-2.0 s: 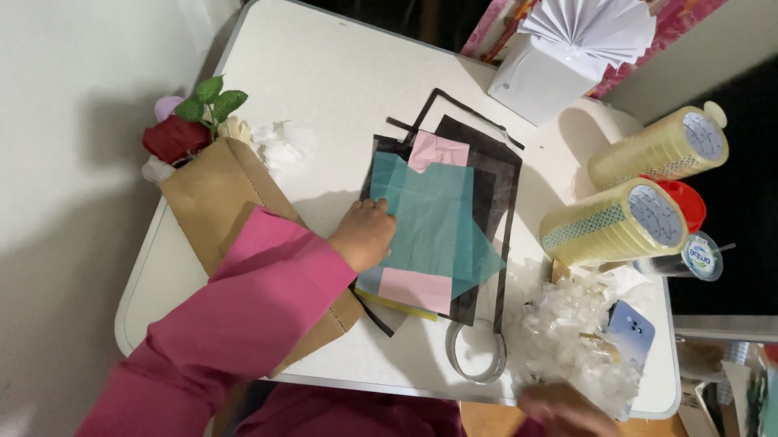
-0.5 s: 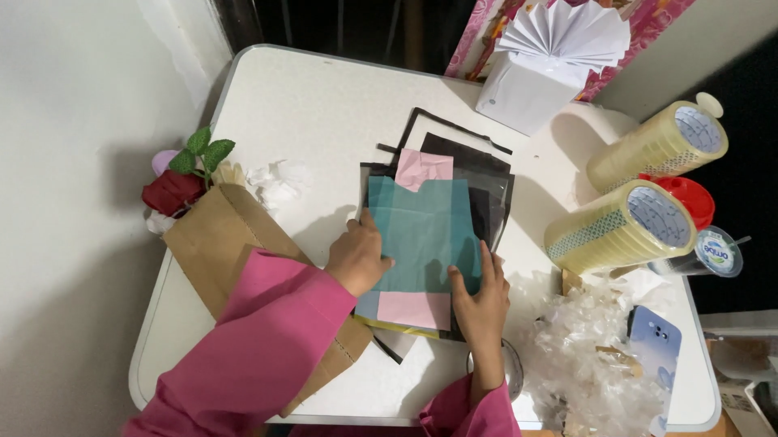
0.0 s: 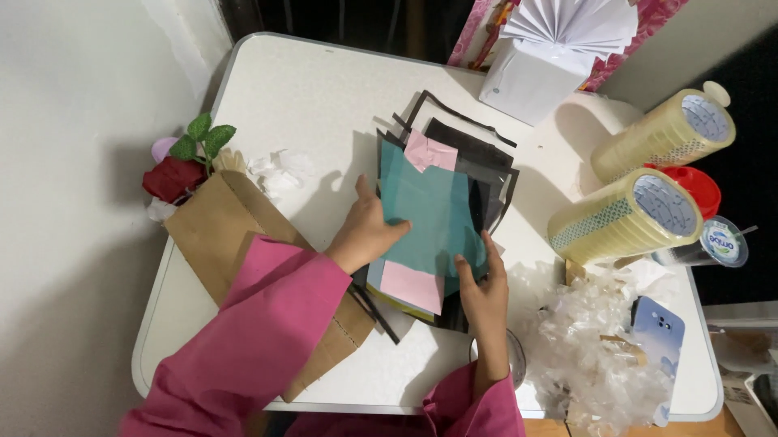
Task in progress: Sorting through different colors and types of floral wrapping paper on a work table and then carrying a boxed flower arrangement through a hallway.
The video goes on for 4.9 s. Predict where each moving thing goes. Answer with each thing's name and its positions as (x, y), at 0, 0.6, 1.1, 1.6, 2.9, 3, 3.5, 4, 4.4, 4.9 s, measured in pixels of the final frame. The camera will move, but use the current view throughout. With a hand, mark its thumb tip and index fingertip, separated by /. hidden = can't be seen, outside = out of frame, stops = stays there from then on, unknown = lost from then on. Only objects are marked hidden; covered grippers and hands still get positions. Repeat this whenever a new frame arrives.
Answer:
stack of teal, pink and black wrapping sheets: (432, 218) (443, 224) (463, 199) (482, 193) (482, 205) (479, 205) (469, 211) (462, 207) (455, 202) (455, 203)
left hand: (408, 223)/(363, 182) (425, 228)/(415, 220) (419, 213)/(425, 180) (426, 214)/(423, 167) (400, 190)/(394, 180) (397, 170)/(395, 169) (382, 172)/(389, 184) (416, 208)/(414, 193) (410, 203)/(409, 189) (412, 204)/(407, 199)
right hand: (457, 252)/(484, 227) (474, 254)/(521, 243) (491, 250)/(550, 235) (492, 243)/(546, 232) (501, 255)/(556, 241) (500, 256)/(555, 240) (501, 261)/(548, 239) (502, 257)/(554, 227) (512, 259)/(577, 250) (482, 253)/(536, 234)

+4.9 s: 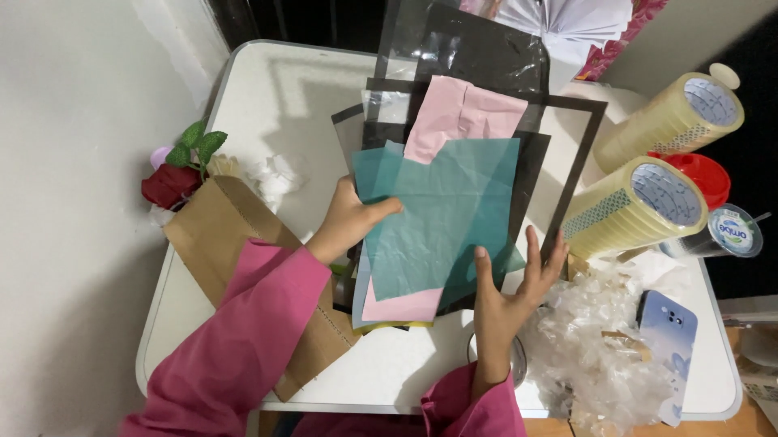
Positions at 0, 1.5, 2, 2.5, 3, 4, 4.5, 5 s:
stack of teal, pink and black wrapping sheets: (447, 200) (472, 224) (466, 225) (463, 237) (460, 237) (453, 230) (460, 215) (459, 219)
left hand: (405, 203)/(399, 198) (413, 197)/(418, 179) (410, 195)/(421, 181) (407, 192)/(419, 186) (406, 193)/(409, 206) (416, 232)/(417, 187) (412, 219)/(409, 180) (418, 224)/(417, 175)
right hand: (477, 250)/(530, 229) (520, 254)/(514, 245) (525, 253)/(519, 242) (486, 250)/(511, 239) (486, 252)/(509, 242) (475, 248)/(508, 231) (519, 257)/(556, 234) (567, 270)/(539, 244)

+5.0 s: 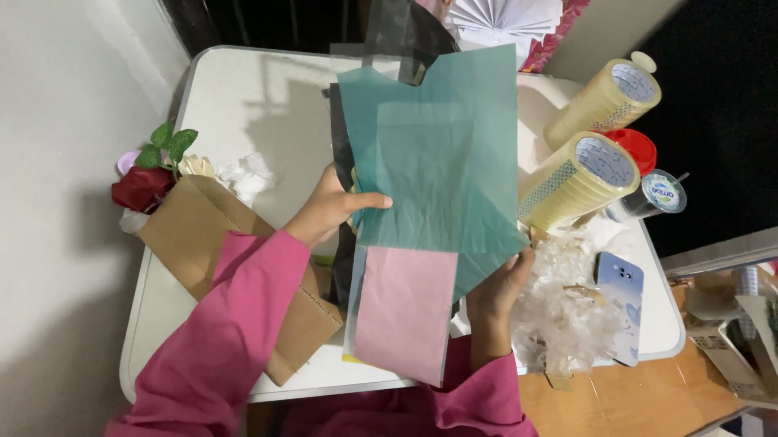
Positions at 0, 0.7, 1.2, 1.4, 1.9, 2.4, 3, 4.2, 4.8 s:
stack of teal, pink and black wrapping sheets: (428, 200) (435, 231) (502, 344) (562, 385) outside outside outside hidden hidden
left hand: (391, 207)/(385, 163) (387, 229)/(389, 168) (423, 327)/(419, 275) (468, 357)/(462, 297) (662, 398)/(663, 346) (752, 342)/(729, 298) outside/(776, 270) outside outside
right hand: (528, 237)/(501, 218) (538, 282)/(514, 273) outside/(589, 369) outside/(603, 400) outside outside outside outside outside

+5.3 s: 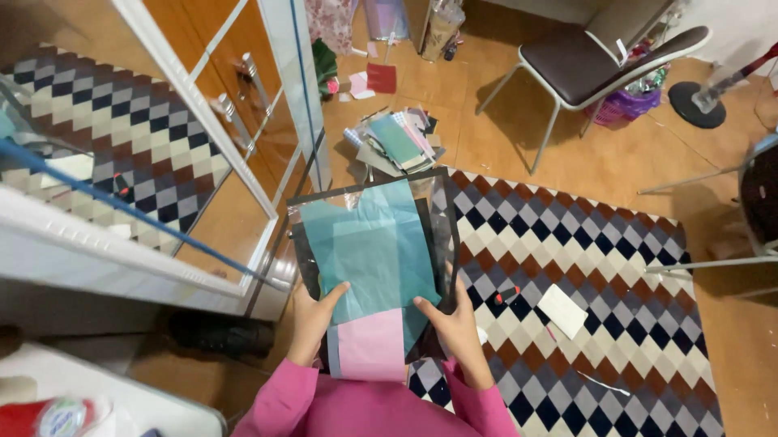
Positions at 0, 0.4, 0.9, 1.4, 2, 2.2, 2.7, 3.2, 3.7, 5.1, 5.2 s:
stack of teal, pink and black wrapping sheets: (371, 269) (432, 150) (467, 103) (435, 94) (403, 131) (403, 144) stops
left hand: (347, 283)/(329, 262) (403, 157)/(370, 138) (450, 122)/(428, 132) (427, 124)/(404, 128) (395, 148)/(380, 148) (396, 158)/(379, 158) (414, 163)/(398, 164) (417, 134)/(414, 134) (396, 163)/(389, 159) outside outside
right hand: (418, 298)/(444, 260) (464, 184)/(483, 172) (497, 119)/(502, 102) (462, 101)/(466, 92) (418, 138)/(421, 130) (416, 153)/(420, 146) (441, 158)/(445, 161) (441, 97)/(433, 106) (418, 104)/(405, 116) outside outside

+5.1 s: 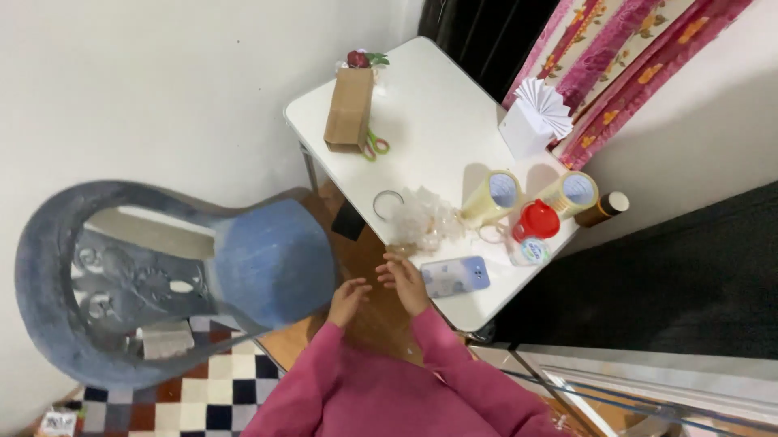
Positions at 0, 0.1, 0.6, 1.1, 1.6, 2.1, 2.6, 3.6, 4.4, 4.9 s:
cardboard box of artificial roses: (350, 102) (350, 102) (338, 101) (332, 78) (394, 93) (594, 379) outside hidden hidden hidden
left hand: (363, 289)/(364, 283) (351, 255)/(349, 251) (335, 151)/(319, 150) (335, 129)/(326, 138) (352, 229)/(393, 206) (468, 373)/(506, 399) outside outside outside outside
right hand: (389, 266)/(382, 259) (379, 232)/(377, 225) (356, 164)/(376, 159) (357, 173)/(370, 169) (418, 232)/(464, 221) (474, 435)/outside outside outside outside outside

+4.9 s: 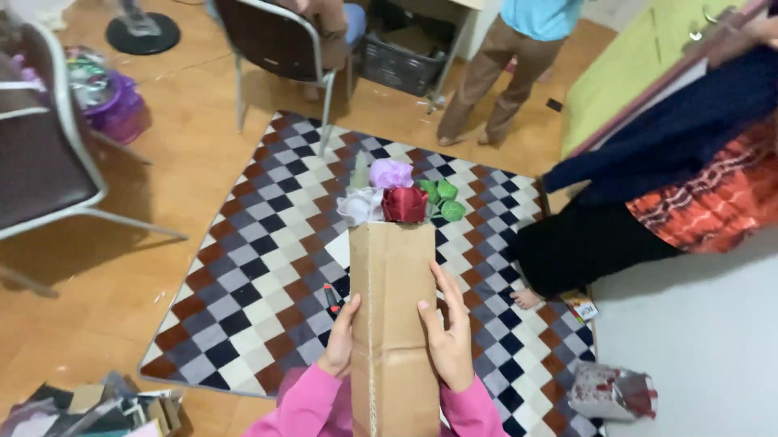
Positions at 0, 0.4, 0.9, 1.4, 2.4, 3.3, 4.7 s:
cardboard box of artificial roses: (393, 303) (375, 223) (429, 180) (526, 147) (627, 39) outside outside
left hand: (357, 295)/(383, 291) (350, 207)/(377, 216) (406, 180)/(425, 193) (513, 144)/(521, 157) (617, 33)/(613, 41) outside outside
right hand: (421, 299)/(432, 262) (389, 222)/(420, 204) (438, 177)/(458, 167) (555, 212)/(565, 206) (641, 39)/(652, 34) outside outside

